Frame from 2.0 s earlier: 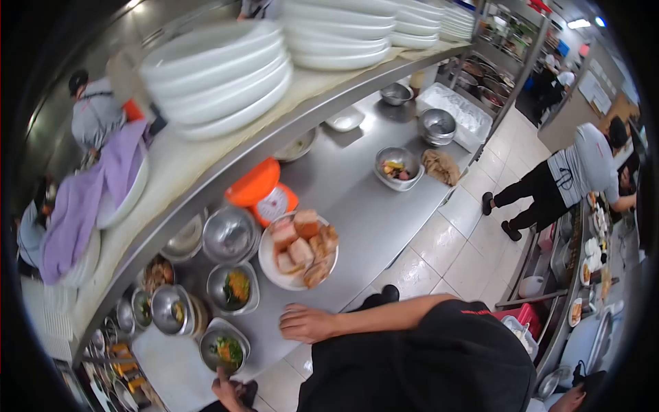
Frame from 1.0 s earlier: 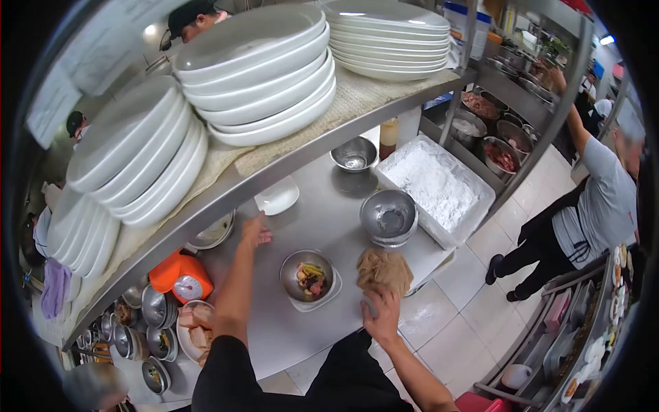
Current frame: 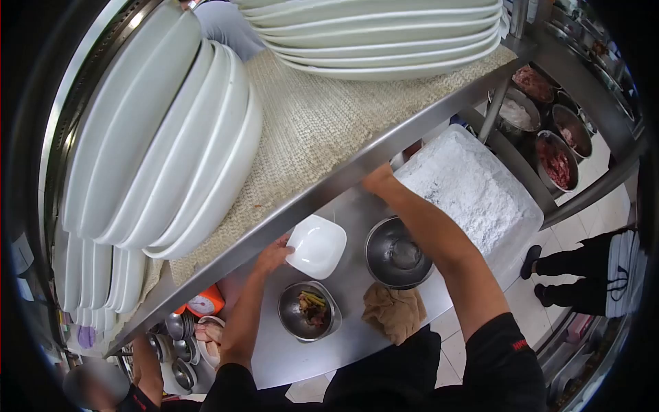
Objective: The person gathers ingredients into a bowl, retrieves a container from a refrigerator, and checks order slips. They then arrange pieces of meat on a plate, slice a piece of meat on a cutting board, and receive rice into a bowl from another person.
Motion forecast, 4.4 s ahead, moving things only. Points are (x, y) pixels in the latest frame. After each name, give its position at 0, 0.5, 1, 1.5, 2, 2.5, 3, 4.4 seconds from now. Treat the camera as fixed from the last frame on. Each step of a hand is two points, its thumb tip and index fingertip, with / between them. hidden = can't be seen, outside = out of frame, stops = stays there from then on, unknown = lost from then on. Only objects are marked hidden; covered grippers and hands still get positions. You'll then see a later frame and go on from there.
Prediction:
small white square dish: (316, 246) (301, 206) stops
empty steel bowl: (374, 174) (385, 202) (439, 181) (357, 197) (368, 217) stops
stack of steel bowls: (398, 252) (398, 252) (398, 252) (402, 252) (417, 276) stops
left hand: (292, 247)/(295, 235) (266, 209)/(270, 209) (270, 213)/(270, 211) (384, 259)/(378, 245) (395, 277)/(383, 268) (395, 360)/(388, 348) (389, 388)/(389, 390) (357, 377)/(354, 375)
right hand: (359, 164)/(357, 162) (419, 245)/(406, 238) (462, 244)/(449, 225) (378, 214)/(369, 210) (368, 246)/(370, 233) unknown

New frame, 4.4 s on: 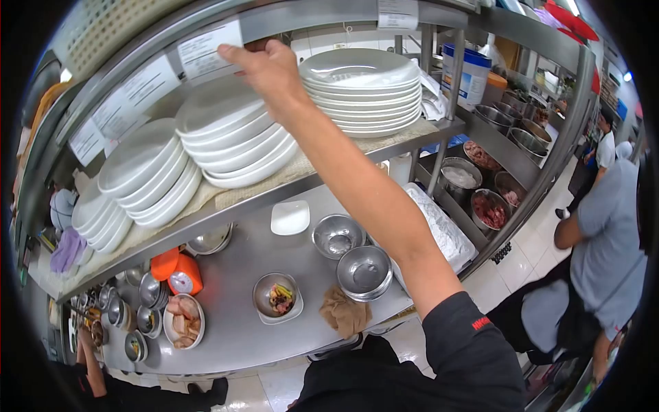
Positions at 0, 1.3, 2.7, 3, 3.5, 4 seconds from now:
printed order slip: (151, 83) (151, 83) (147, 90) (136, 123) (103, 165) (101, 164)
printed order slip: (116, 113) (116, 113) (116, 113) (120, 131) (93, 177) (83, 144)
left hand: (304, 394)/(302, 392) (328, 397)/(326, 397) (113, 150)/(120, 141) (124, 131)/(128, 122) (98, 178)/(117, 161) (96, 159)/(100, 152)
right hand: (224, 43)/(239, 45) (394, 37)/(396, 41) (149, 73)/(161, 86) (145, 123)/(160, 118) (110, 164)/(116, 155) (115, 158)/(123, 146)

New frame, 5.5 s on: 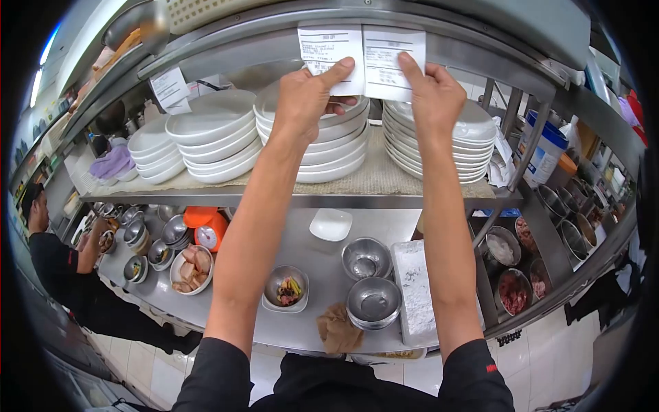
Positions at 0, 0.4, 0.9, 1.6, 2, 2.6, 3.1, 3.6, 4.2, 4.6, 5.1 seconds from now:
printed order slip: (393, 63) (389, 58) (381, 57) hidden hidden hidden hidden hidden hidden hidden hidden
large pork belly block: hidden hidden hidden (208, 261) (214, 252) (223, 255) (222, 255) (225, 255) (207, 256) (199, 258) (201, 259)
left hand: (355, 59)/(348, 70) (331, 42)/(329, 62) (241, 303)/(250, 308) (183, 350)/(182, 351) (176, 262)/(168, 251) (191, 254)/(185, 243) (185, 269)/(180, 255) (168, 259)/(169, 255) (173, 281)/(173, 273) (195, 281)/(193, 268) (194, 279)/(193, 269)
right hand: (404, 54)/(409, 63) (393, 41)/(414, 52) (409, 165)/(410, 163) (196, 266)/(204, 250) (208, 239)/(208, 244) (223, 244)/(211, 249) (223, 243)/(213, 246) (224, 242)/(216, 247) (199, 254)/(201, 243) (194, 260)/(196, 243) (200, 281)/(204, 268)

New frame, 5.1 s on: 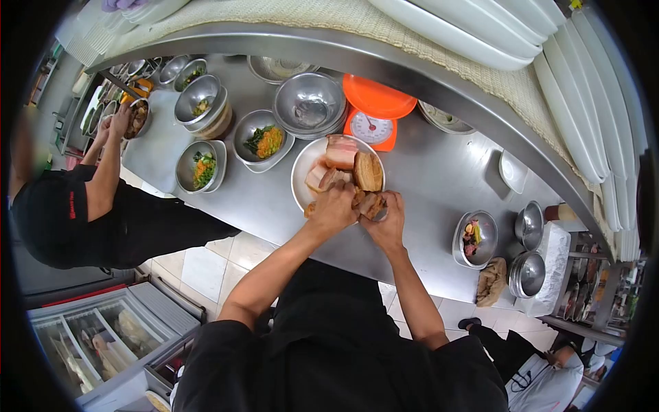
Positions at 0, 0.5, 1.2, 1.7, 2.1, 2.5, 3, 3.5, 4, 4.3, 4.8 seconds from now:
small pork belly piece: (372, 205) (399, 200) (384, 190) (358, 188) (330, 186) (307, 217) (281, 254) (287, 242) (284, 229) (282, 225) (283, 213)
pork belly piece: (340, 181) (335, 181) (320, 173) (325, 185) (307, 193) (286, 222) (266, 262) (272, 249) (267, 238) (264, 234) (272, 228)
browned pork belly piece: (311, 210) (311, 210) (311, 210) (311, 210) (311, 210) (311, 210) (311, 210) (326, 206) (321, 212) (307, 221) (297, 218)
left hand: (356, 207)/(351, 187) (354, 199)/(350, 188) (303, 171)/(315, 160) (306, 182)/(329, 175) (293, 205)/(315, 190) (273, 216)/(298, 203) (254, 254)/(280, 240) (256, 242)/(278, 230) (255, 229)/(280, 219) (257, 224)/(281, 210) (256, 223)/(271, 205)
right hand: (364, 210)/(380, 193) (385, 205)/(405, 189) (375, 201)/(392, 177) (353, 205)/(368, 172) (332, 210)/(338, 182) (309, 236)/(314, 199) (303, 272)/(304, 240) (324, 214)/(328, 197) (331, 211)/(330, 191) (316, 217)/(305, 201) (301, 231)/(307, 197)

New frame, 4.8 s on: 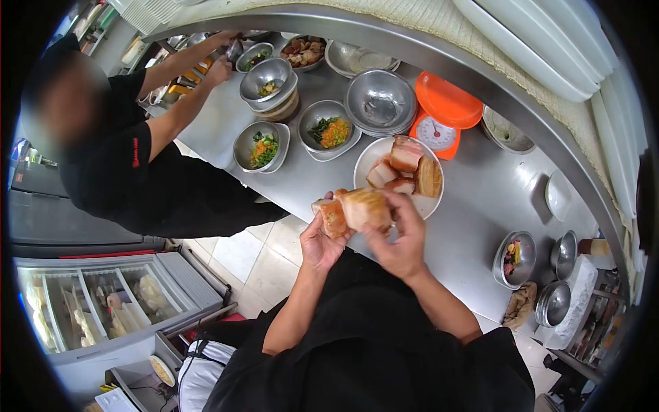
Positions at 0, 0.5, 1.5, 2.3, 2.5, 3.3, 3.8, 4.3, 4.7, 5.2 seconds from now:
large pork belly block: (428, 177) (428, 177) (453, 174) (242, 245) (239, 249) (224, 254) (182, 210) (182, 126) (179, 100) (192, 109)
small pork belly piece: (344, 204) (350, 192) (310, 225) (233, 255) (223, 266) (206, 262) (165, 225) (133, 130) (131, 106) (131, 84)
pork belly piece: (329, 217) (336, 198) (295, 235) (222, 266) (216, 277) (203, 275) (159, 237) (125, 136) (114, 119) (130, 72)
browned pork belly piece: (366, 209) (321, 204) (282, 240) (221, 272) (214, 285) (204, 287) (165, 246) (127, 146) (124, 118) (123, 93)
left hand: (317, 209)/(334, 194) (308, 207)/(326, 188) (268, 232)/(298, 216) (205, 270)/(225, 246) (205, 283)/(219, 259) (191, 281)/(198, 260) (152, 244)/(162, 221) (119, 145)/(130, 129) (110, 121)/(117, 114) (127, 73)/(136, 67)
right hand: (369, 223)/(381, 190) (322, 230)/(315, 202) (453, 178)/(454, 161) (242, 273)/(232, 221) (238, 274)/(232, 228) (225, 278)/(212, 234) (173, 223)/(179, 195) (167, 132)/(185, 114) (164, 107)/(181, 89) (202, 76)/(216, 79)

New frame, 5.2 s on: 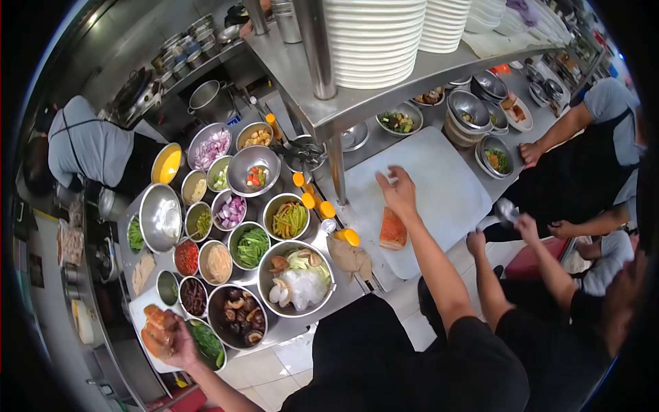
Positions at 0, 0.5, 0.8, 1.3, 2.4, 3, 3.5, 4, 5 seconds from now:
large pork belly block: (393, 229) (393, 229) (393, 229) (393, 229) (400, 223) (422, 221) (420, 224) (421, 221) (427, 223)
small pork belly piece: (213, 337) (149, 319) (132, 320) hidden hidden hidden hidden hidden hidden
pork belly piece: (159, 330) (147, 333) (130, 330) (113, 282) (145, 274) (145, 274) (145, 274) (145, 274) hidden
browned pork belly piece: (213, 369) (142, 344) (126, 339) hidden hidden hidden hidden hidden hidden
steel mixing bowl: (351, 137) (411, 147) (295, 268) (146, 274) stops
yellow-handled knife: hidden hidden hidden hidden hidden (341, 222) (323, 242) (353, 265) (402, 241)
left hand: (150, 336)/(151, 315) (133, 340)/(140, 319) (117, 340)/(122, 321) (105, 282)/(108, 270) (350, 253)/(350, 229) (358, 214)/(346, 211) (289, 257)/(290, 244) (320, 283)/(336, 288) (389, 281)/(375, 272)
right hand: (375, 176)/(392, 164) (429, 160)/(433, 167) (334, 263)/(343, 241) (152, 262)/(155, 261) (398, 228)/(413, 224) (434, 227)/(443, 217) (433, 238)/(449, 228) (429, 223)/(433, 215) (431, 221)/(435, 217)

